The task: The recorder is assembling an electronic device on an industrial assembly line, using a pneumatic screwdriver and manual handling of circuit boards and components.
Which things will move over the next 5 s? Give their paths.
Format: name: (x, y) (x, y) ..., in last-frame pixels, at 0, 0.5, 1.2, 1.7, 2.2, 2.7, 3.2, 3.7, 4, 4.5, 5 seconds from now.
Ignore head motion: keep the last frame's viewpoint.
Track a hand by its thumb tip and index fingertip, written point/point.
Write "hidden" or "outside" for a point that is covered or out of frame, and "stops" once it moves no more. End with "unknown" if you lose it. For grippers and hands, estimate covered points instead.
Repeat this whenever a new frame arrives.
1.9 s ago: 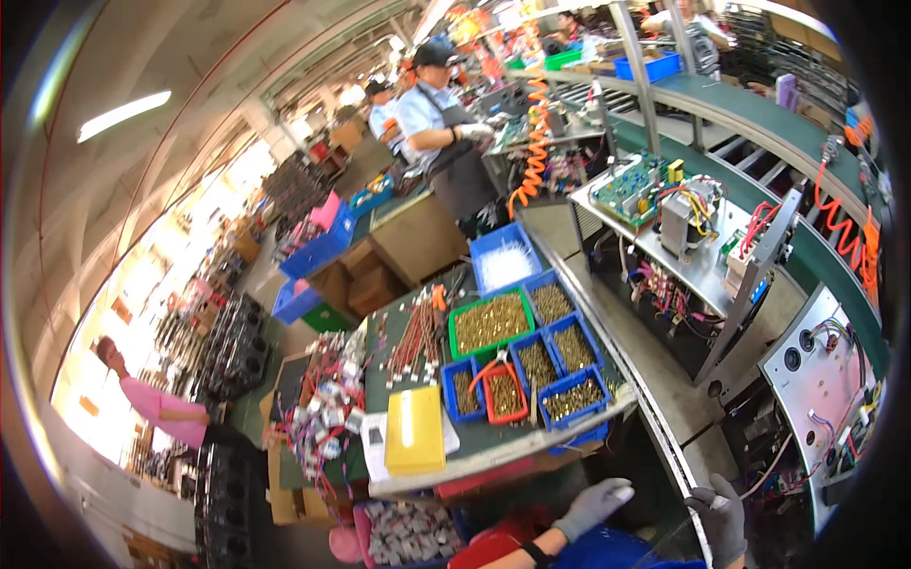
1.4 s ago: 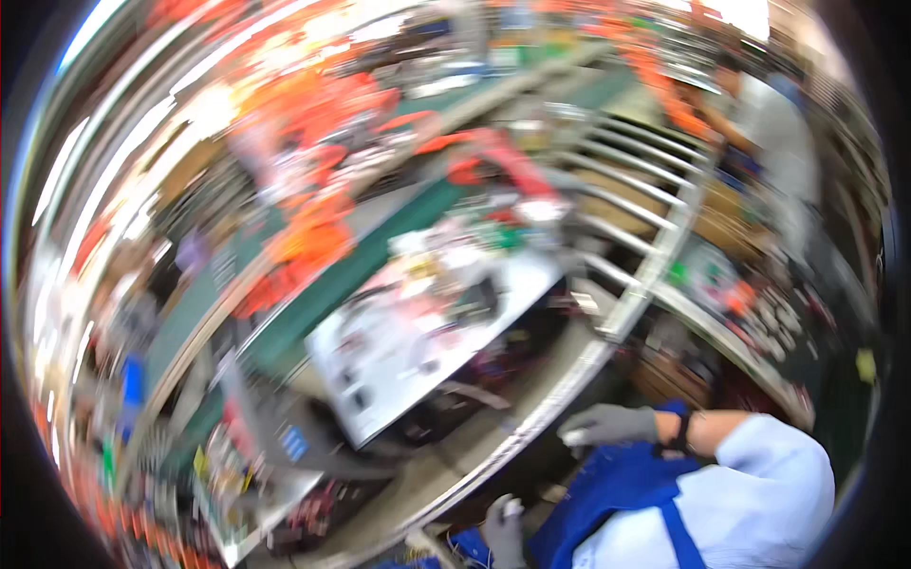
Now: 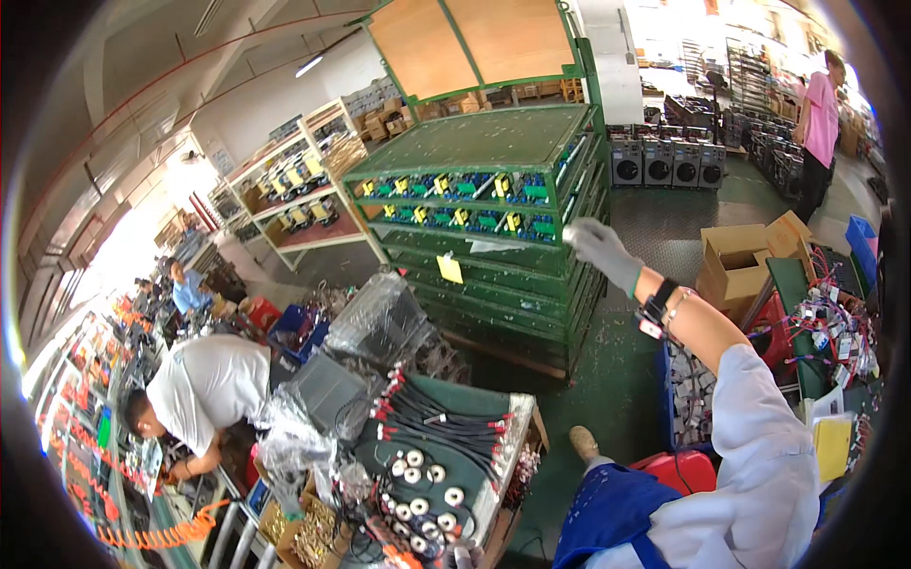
green-framed hinged wooden shelf panel: (470, 142) (485, 133) (479, 57) stops
green circuit board: hidden hidden (532, 173) (532, 173) (525, 185) (529, 263) (467, 369) (477, 519) outside (773, 511) outside
green circuit board: hidden hidden (548, 114) (548, 114) (548, 114) (548, 114) (556, 156) (509, 271) (393, 501) hidden hidden
left hand: (461, 550)/(456, 544) (485, 444)/(486, 442) (487, 364)/(482, 363) (486, 305)/(488, 307) (486, 233)/(505, 240) (507, 280)/(508, 274) (483, 389)/(470, 385) (518, 544)/(491, 541) outside (785, 488)/(788, 496) (769, 553)/(772, 554)
right hand: (568, 233)/(573, 240) (547, 180)/(540, 181) (528, 11)/(528, 7) (515, 161)/(503, 153) (492, 184)/(495, 184) (494, 159)/(483, 153) (533, 156)/(536, 148) (461, 232)/(456, 232) (421, 427)/(410, 432) outside unknown

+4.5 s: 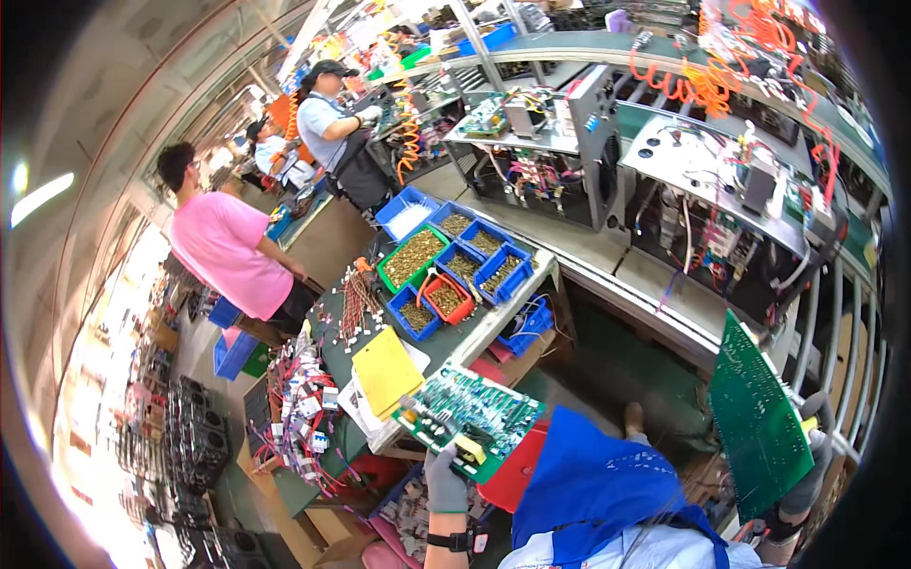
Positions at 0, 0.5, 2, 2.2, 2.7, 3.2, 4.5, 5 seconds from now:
green circuit board: (470, 418) (511, 348) (491, 257) stops
green circuit board: (757, 415) (651, 228) (426, 283) (421, 292) (395, 318) (401, 375) (369, 334) (369, 334)
yellow insulating sheet with holes: (387, 371) (387, 371) (387, 371) (391, 368) (337, 389) (333, 448) (389, 282) (405, 291)
left hand: (451, 449)/(451, 426) (495, 375)/(491, 363) (447, 372)/(406, 381) (452, 378)/(415, 382) (373, 426)/(357, 417) (392, 478)/(377, 477) (400, 332)/(396, 322) (414, 340)/(410, 331)
right hand: (816, 433)/(807, 411) (706, 251)/(698, 251) (433, 269)/(437, 261) (426, 275)/(429, 268) (382, 303)/(377, 304) (387, 369)/(377, 384) (485, 238)/(493, 228) (479, 280)/(495, 275)

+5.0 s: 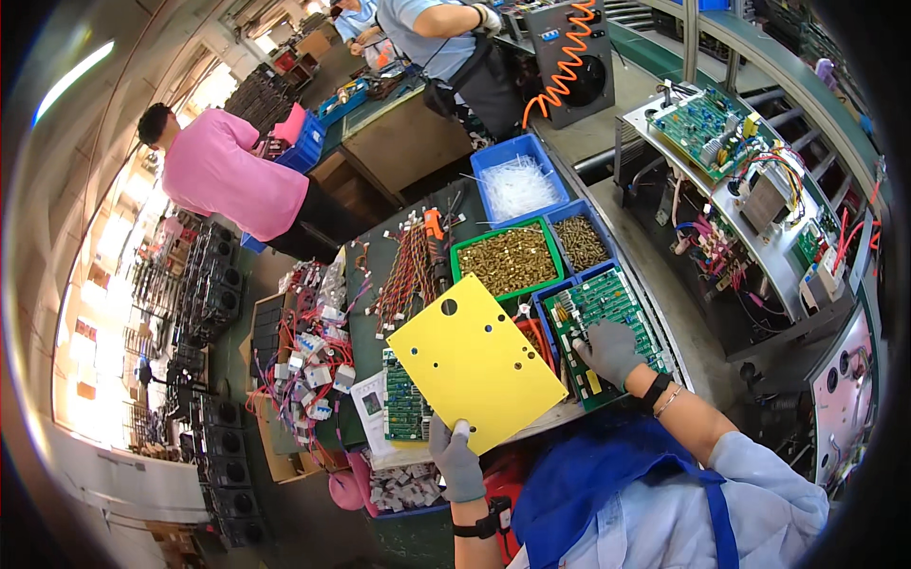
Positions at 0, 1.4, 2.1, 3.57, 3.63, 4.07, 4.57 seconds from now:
green circuit board: (605, 334) (579, 361) (577, 357) (584, 347) stops
yellow insulating sheet with holes: (477, 364) (572, 314) (572, 313) hidden hidden hidden hidden
left hand: (463, 424)/(462, 409) (497, 400)/(504, 394) (521, 371)/(508, 362) (535, 353)/(536, 352) (533, 356)/(536, 355) (576, 396)/(583, 393) (575, 413)/(598, 390)
right hand: (575, 346)/(596, 345) (592, 391)/(592, 384) (586, 387)/(583, 384) (591, 409)/(580, 409) (603, 390)/(588, 388) (625, 331)/(616, 332) (560, 404)/(576, 413)

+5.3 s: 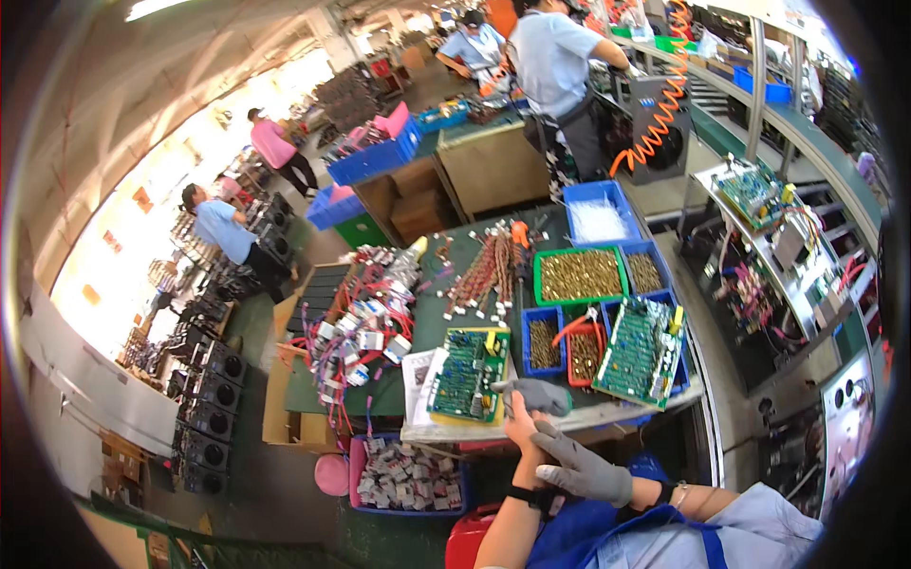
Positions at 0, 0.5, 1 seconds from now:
pair of grey work gloves: (538, 397) (521, 328) (543, 381)
left hand: (511, 394)/(526, 402) (527, 337)/(517, 336) (518, 378)/(514, 378)
right hand: (541, 473)/(534, 432) (649, 476)/(643, 469) (563, 457)/(559, 444)

